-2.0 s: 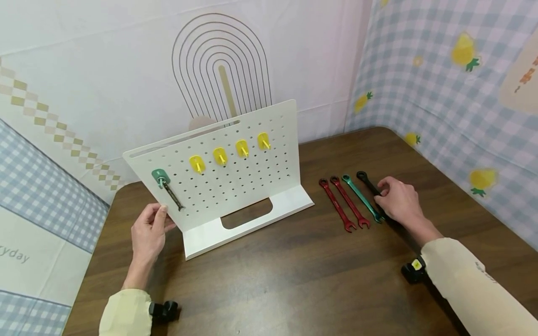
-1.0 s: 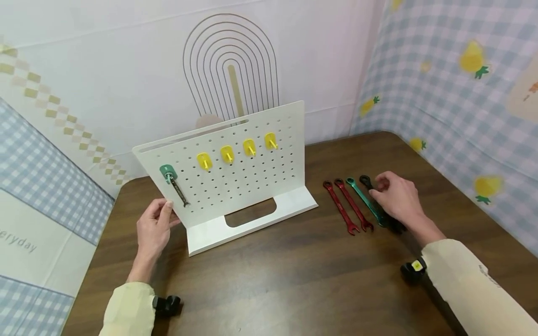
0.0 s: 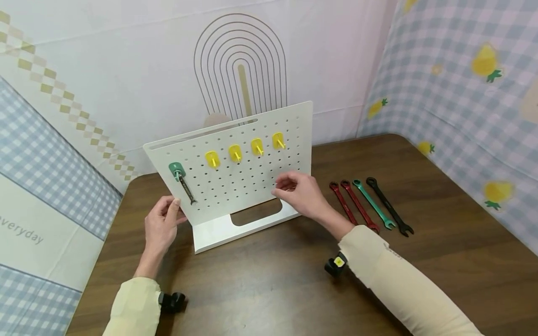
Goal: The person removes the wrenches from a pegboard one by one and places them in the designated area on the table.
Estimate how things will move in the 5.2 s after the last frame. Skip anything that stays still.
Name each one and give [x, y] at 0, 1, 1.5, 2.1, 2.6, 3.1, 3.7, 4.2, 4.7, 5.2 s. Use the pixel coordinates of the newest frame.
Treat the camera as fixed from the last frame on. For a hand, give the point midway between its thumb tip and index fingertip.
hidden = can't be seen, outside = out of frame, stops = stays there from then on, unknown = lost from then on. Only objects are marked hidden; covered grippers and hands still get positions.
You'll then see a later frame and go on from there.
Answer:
small silver wrench: [187, 189] [187, 189] [187, 189] [184, 190] [182, 191] [183, 194] [187, 200] [187, 204] [184, 203] [202, 202]
right hand: [276, 187] [215, 195] [205, 194] [191, 192] [188, 195] [187, 198] [191, 203] [187, 206] [185, 205] [201, 203]

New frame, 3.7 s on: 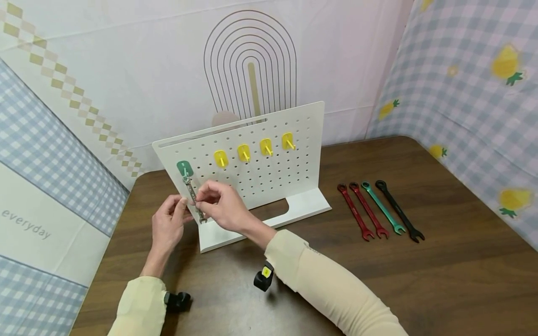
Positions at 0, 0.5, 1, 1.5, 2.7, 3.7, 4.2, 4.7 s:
small silver wrench: [194, 199] [194, 203] [191, 202] [209, 201] [275, 194] [307, 191] [318, 189] [331, 189]
right hand: [199, 203] [194, 205] [192, 204] [209, 203] [276, 195] [308, 191] [318, 189] [331, 189]

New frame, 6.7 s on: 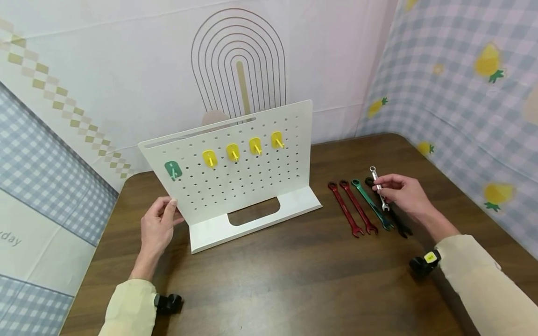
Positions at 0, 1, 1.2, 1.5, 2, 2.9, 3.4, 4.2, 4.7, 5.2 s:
small silver wrench: [379, 189] [392, 193] [392, 196] [395, 197] [397, 197] [396, 197] [395, 198] [398, 201] hidden hidden
left hand: [181, 201] [181, 200] [180, 200] [181, 200] [180, 200] [180, 201] [180, 200] [180, 201] [179, 222] [189, 226]
right hand: [376, 187] [388, 193] [389, 194] [390, 193] [393, 190] [397, 193] [397, 195] [400, 195] [367, 203] [355, 204]

